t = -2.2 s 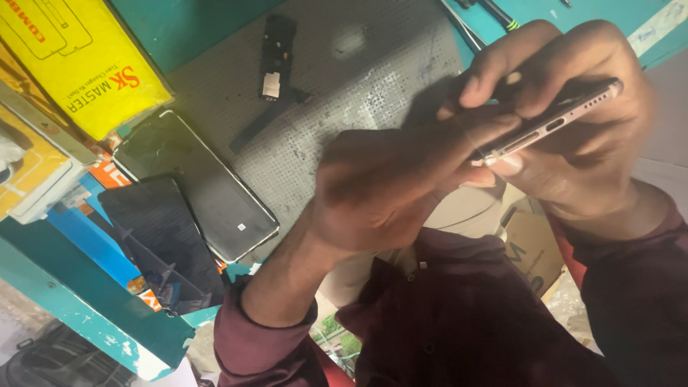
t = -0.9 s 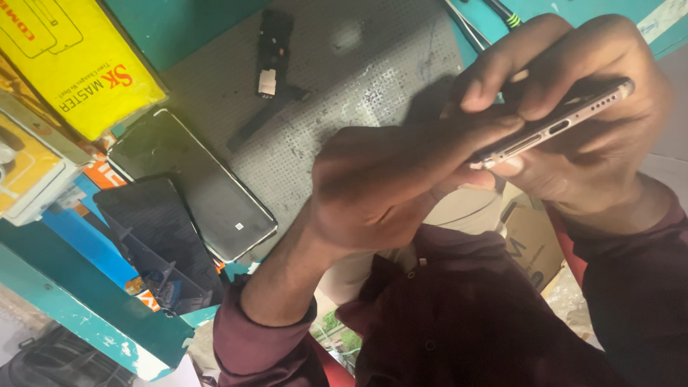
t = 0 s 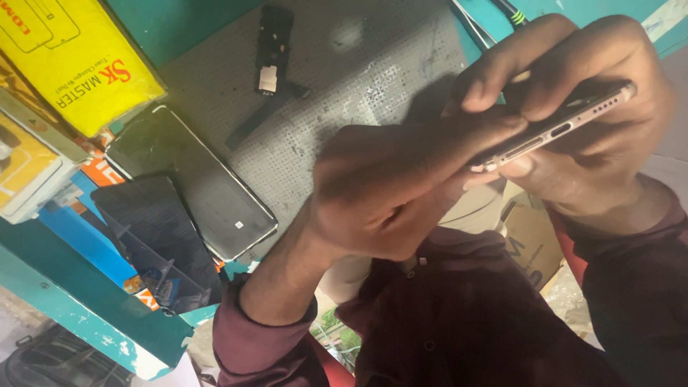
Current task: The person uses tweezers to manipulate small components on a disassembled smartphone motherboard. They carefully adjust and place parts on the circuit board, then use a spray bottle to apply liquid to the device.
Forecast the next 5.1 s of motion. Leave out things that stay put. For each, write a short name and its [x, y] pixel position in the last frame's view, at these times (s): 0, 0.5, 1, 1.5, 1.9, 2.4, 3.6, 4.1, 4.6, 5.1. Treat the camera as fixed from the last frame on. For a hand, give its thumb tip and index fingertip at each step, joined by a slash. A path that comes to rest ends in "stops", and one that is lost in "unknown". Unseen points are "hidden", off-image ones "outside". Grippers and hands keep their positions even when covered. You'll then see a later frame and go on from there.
opened smartphone with rose-gold frame: [555, 129] [545, 135] [548, 148] [543, 146] [537, 151] [539, 138] [543, 143] [398, 145] [398, 123] [389, 124]
left hand: [488, 161]/[508, 126] [465, 149]/[483, 117] [460, 155]/[485, 125] [463, 153]/[481, 126] [463, 157]/[480, 133] [462, 145]/[479, 122] [465, 149]/[479, 112] [416, 93]/[408, 53] [398, 161]/[367, 65] [368, 144]/[369, 68]
right hand: [507, 153]/[539, 90] [501, 149]/[526, 100] [493, 156]/[530, 108] [487, 149]/[541, 96] [486, 152]/[534, 110] [491, 142]/[544, 95] [488, 156]/[536, 95] [431, 98]/[424, 78] [421, 112]/[430, 93] [433, 99]/[425, 85]

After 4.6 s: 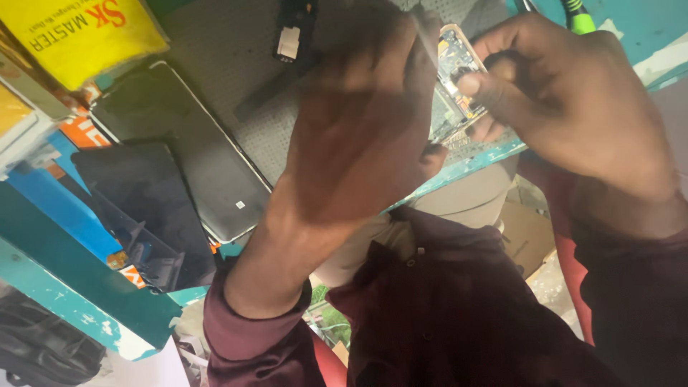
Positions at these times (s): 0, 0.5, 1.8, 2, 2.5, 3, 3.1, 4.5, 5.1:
opened smartphone with rose-gold frame: [439, 99] [431, 99] [433, 96] [435, 98] [422, 99] [434, 94] [438, 93] [441, 98] [476, 64]
left hand: [431, 143]/[420, 25] [403, 120]/[421, 30] [408, 78]/[400, 39] [414, 74]/[407, 45] [393, 92]/[407, 32] [397, 113]/[422, 64] [400, 115]/[421, 71] [430, 128]/[445, 45] [485, 108]/outside
right hand: [466, 89]/[476, 69] [485, 75]/[480, 57] [485, 71]/[456, 69] [481, 73]/[463, 70] [455, 43]/[465, 48] [476, 44]/[472, 51] [482, 42]/[481, 54] [511, 13]/[500, 26] [499, 57]/[518, 45]

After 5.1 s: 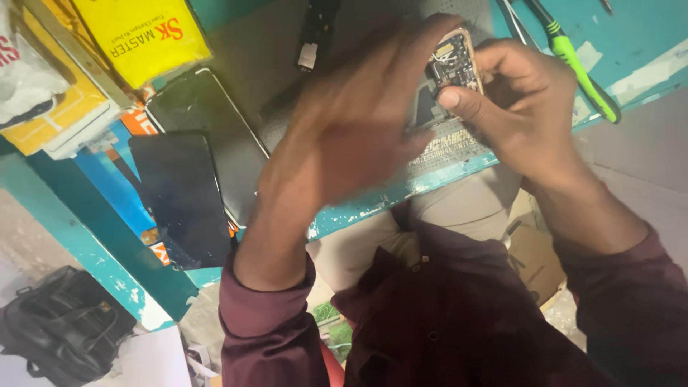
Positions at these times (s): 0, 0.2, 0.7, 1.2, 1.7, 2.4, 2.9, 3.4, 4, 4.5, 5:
opened smartphone with rose-gold frame: [421, 97] [415, 105] [420, 121] [423, 128] [422, 120] [424, 124] [494, 89] [493, 65] [483, 81] [477, 81] [467, 82]
left hand: [429, 129]/[448, 20] [451, 109]/[447, 35] [445, 101]/[450, 66] [449, 107]/[451, 84] [451, 103]/[454, 75] [450, 102]/[457, 75] [459, 73]/[447, 40] [438, 52]/[439, 14] [460, 59]/[450, 29] [451, 61]/[444, 35] [448, 49]/[449, 24]
right hand: [444, 93]/[458, 85] [449, 98]/[462, 83] [450, 122]/[460, 91] [455, 130]/[468, 100] [449, 133]/[466, 92] [455, 127]/[470, 93] [466, 135]/[479, 82] [482, 96]/[485, 72] [471, 106]/[477, 75] [467, 111]/[473, 82] [463, 114]/[469, 90]

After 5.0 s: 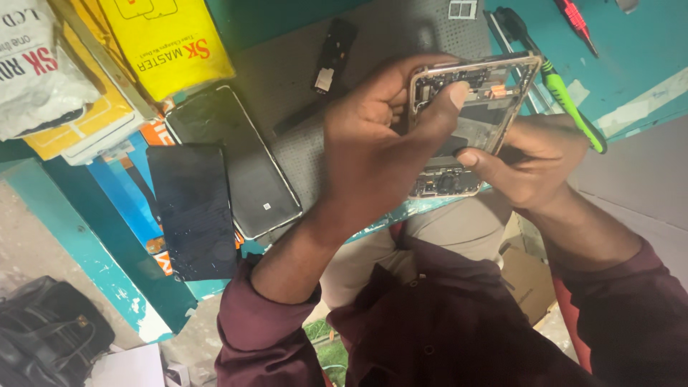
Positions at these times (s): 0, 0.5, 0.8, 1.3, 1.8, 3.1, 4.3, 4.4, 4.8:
opened smartphone with rose-gold frame: [471, 124] [469, 123] [465, 124] [440, 96] [439, 130] [428, 209] [408, 176] [404, 178] [410, 166]
left hand: [458, 98]/[457, 76] [453, 90]/[457, 67] [447, 92]/[452, 72] [398, 71]/[396, 49] [368, 189]/[362, 164] [396, 235]/[363, 206] [388, 222]/[336, 180] [390, 220]/[335, 179] [383, 215]/[338, 179]
right hand: [465, 149]/[470, 129] [468, 146]/[472, 127] [469, 146]/[471, 124] [468, 154]/[476, 92] [527, 104]/[541, 28] [415, 182]/[397, 168] [442, 200]/[428, 93] [443, 197]/[430, 114] [435, 183]/[446, 102]

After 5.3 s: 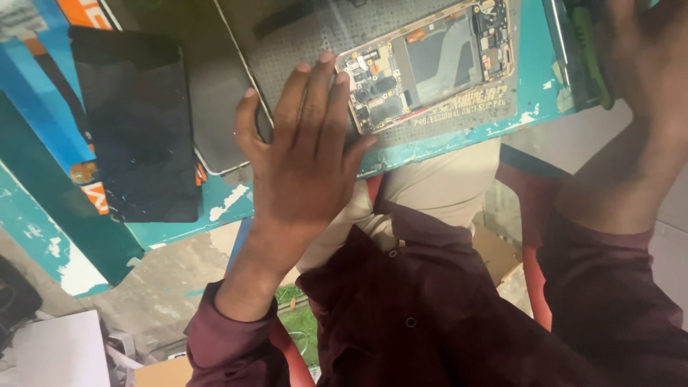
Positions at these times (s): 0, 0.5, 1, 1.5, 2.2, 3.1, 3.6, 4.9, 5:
metal tweezers: [561, 45] [573, 55] [588, 67] [495, 104] [481, 92] [488, 85] [510, 93] [527, 53] [525, 54]
left hand: [370, 140]/[338, 86] [369, 137]/[335, 83] [372, 136]/[342, 84] [375, 129]/[356, 71] [377, 131]/[353, 73] [380, 129]/[356, 70] [380, 128]/[354, 70] [382, 131]/[333, 63] [383, 131]/[332, 61]
right hand: [619, 13]/[623, 35] [560, 37]/[570, 29] [624, 56]/[592, 50] [449, 94]/[462, 100] [442, 78]/[457, 82] [436, 64]/[458, 70] [455, 84]/[493, 62] [537, 51]/[539, 33] [534, 55]/[548, 24]

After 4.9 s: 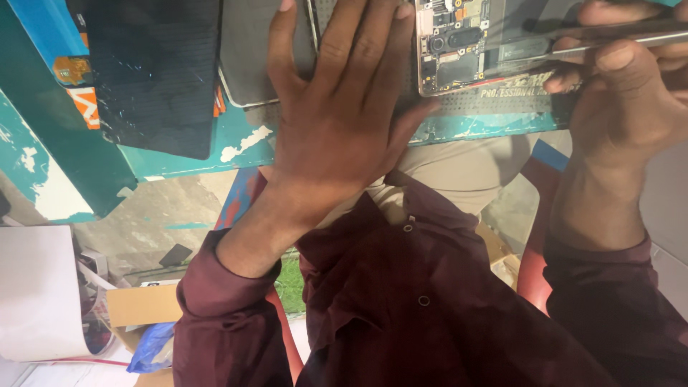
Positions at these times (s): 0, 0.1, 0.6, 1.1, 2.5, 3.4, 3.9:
opened smartphone with rose-gold frame: [505, 34] [505, 34] [505, 34] [505, 34] [505, 34] [514, 42] outside
metal tweezers: [602, 48] [599, 50] [595, 54] [597, 60] [616, 49] [664, 56] outside
left hand: [431, 106]/[398, 12] [431, 106]/[397, 8] [436, 109]/[407, 2] [437, 113]/[414, 12] [431, 113]/[422, 12] [450, 108]/[419, 12] outside
right hand: [623, 46]/[629, 26] [620, 50]/[643, 16] [615, 62]/[650, 20] [606, 64]/[651, 29] [629, 50]/[630, 40] outside/[670, 83] outside

